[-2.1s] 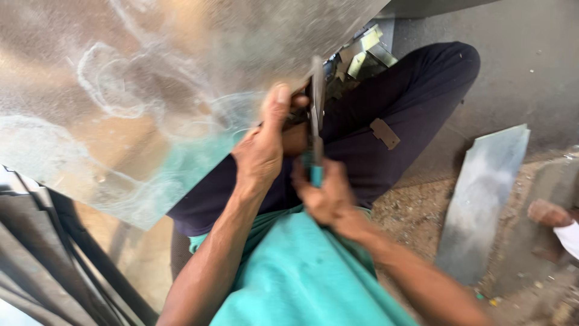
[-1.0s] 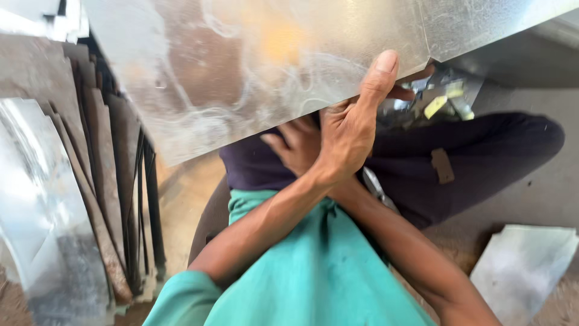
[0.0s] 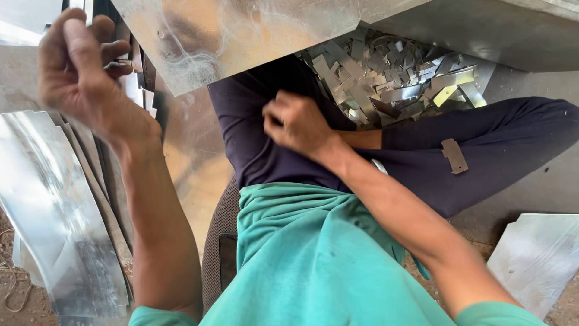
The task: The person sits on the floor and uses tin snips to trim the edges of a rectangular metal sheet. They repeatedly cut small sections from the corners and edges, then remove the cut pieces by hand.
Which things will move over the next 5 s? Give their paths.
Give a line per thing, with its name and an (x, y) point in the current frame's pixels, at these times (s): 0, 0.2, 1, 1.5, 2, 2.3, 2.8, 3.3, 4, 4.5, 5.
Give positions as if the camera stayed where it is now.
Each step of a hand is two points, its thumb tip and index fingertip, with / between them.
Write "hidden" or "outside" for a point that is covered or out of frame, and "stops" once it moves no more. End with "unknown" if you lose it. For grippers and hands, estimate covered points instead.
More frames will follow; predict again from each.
large galvanized metal sheet: (249, 27) (249, 27) (285, 10) (276, 64) (373, 7) (387, 14) (377, 11) (371, 10) outside (429, 19) (495, 65)
teal-handled tin snips: (381, 169) (381, 169) (381, 169) (381, 169) (381, 169) (381, 169) (381, 169) (381, 169) (381, 169) (451, 208) (474, 250)
small brown metal template: (454, 156) (454, 156) (454, 156) (454, 156) (455, 145) (476, 79) (481, 76) (485, 74) (463, 140) (452, 173) (452, 173)
left hand: (80, 20)/(92, 13) (120, 39)/(126, 39) (109, 24)/(128, 28) (171, 198)/(175, 188) (385, 92)/(385, 108) (402, 89)/(402, 107) (404, 77)/(403, 96) (395, 89)/(398, 99) (411, 84)/(405, 86) (374, 73)/(374, 77) (504, 122)/(490, 119)
right hand: (267, 123)/(268, 119) (268, 103)/(270, 96) (373, 37)/(363, 40) (370, 136)/(365, 145) (454, 143)/(466, 138) (489, 97)/(499, 89) (476, 106)/(480, 95) (503, 91)/(510, 82) (507, 113)/(496, 101) (442, 249)/(453, 224) (439, 249)/(437, 240)

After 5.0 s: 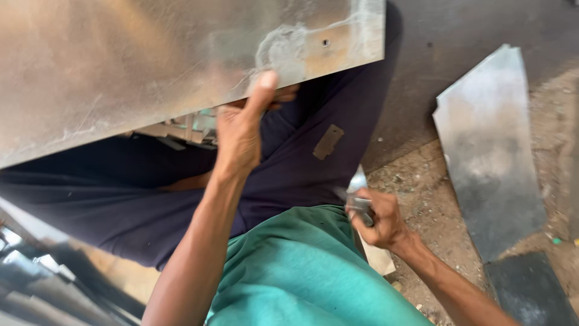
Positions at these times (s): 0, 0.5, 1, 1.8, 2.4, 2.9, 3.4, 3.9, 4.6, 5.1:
large galvanized metal sheet: (167, 54) (202, 64) (202, 48) (57, 128) (52, 130) (40, 124) (13, 138) (13, 138) outside outside
teal-handled tin snips: (359, 207) (332, 127) (330, 149) (174, 189) (178, 193) (146, 169) (161, 164) (272, 160) (181, 210) (80, 209)
narrow metal strip: hidden hidden hidden hidden hidden (104, 188) (53, 203) (93, 190) hidden hidden
left hand: (266, 82)/(273, 78) (291, 86)/(297, 80) (282, 84)/(287, 81) (89, 207)/(98, 201) (98, 206)/(110, 207) (111, 204)/(118, 204) (66, 213)/(54, 213) (75, 187)/(68, 178) outside outside
right hand: (356, 210)/(350, 201) (339, 189)/(317, 168) (327, 202)/(316, 193) (213, 227)/(202, 204) (208, 219)/(202, 211) (187, 203)/(190, 197) (210, 185)/(212, 184) (299, 198)/(289, 197) (222, 215)/(213, 209) (146, 213)/(135, 203)

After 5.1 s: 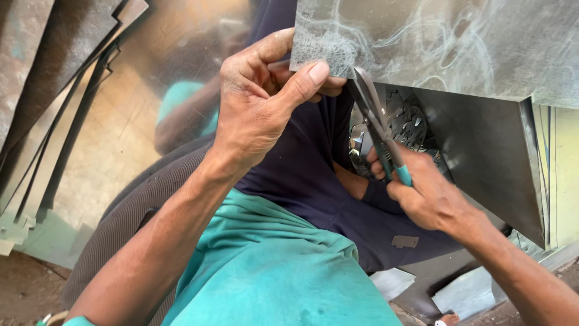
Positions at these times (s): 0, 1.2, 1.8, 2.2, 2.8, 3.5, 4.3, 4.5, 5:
large galvanized metal sheet: (439, 41) (496, 113) (478, 95) (467, 68) (455, 81) outside outside outside (481, 45)
teal-handled tin snips: (378, 129) (426, 203) (434, 195) (406, 197) (388, 157) (365, 242) (373, 249) stops
left hand: (322, 64)/(327, 33) (489, 171)/(481, 172) (473, 164)/(467, 162) (441, 140)/(421, 142) (413, 112)/(411, 100) (464, 212)/(458, 212) outside outside (439, 190)/(430, 186)
right hand: (394, 184)/(375, 159) (406, 236)/(407, 203) (412, 218)/(409, 199) (399, 219)/(394, 210) (395, 199)/(387, 187) (378, 256)/(382, 245) (502, 151)/(491, 146) (447, 260)/(437, 256) (484, 314)/(481, 310)

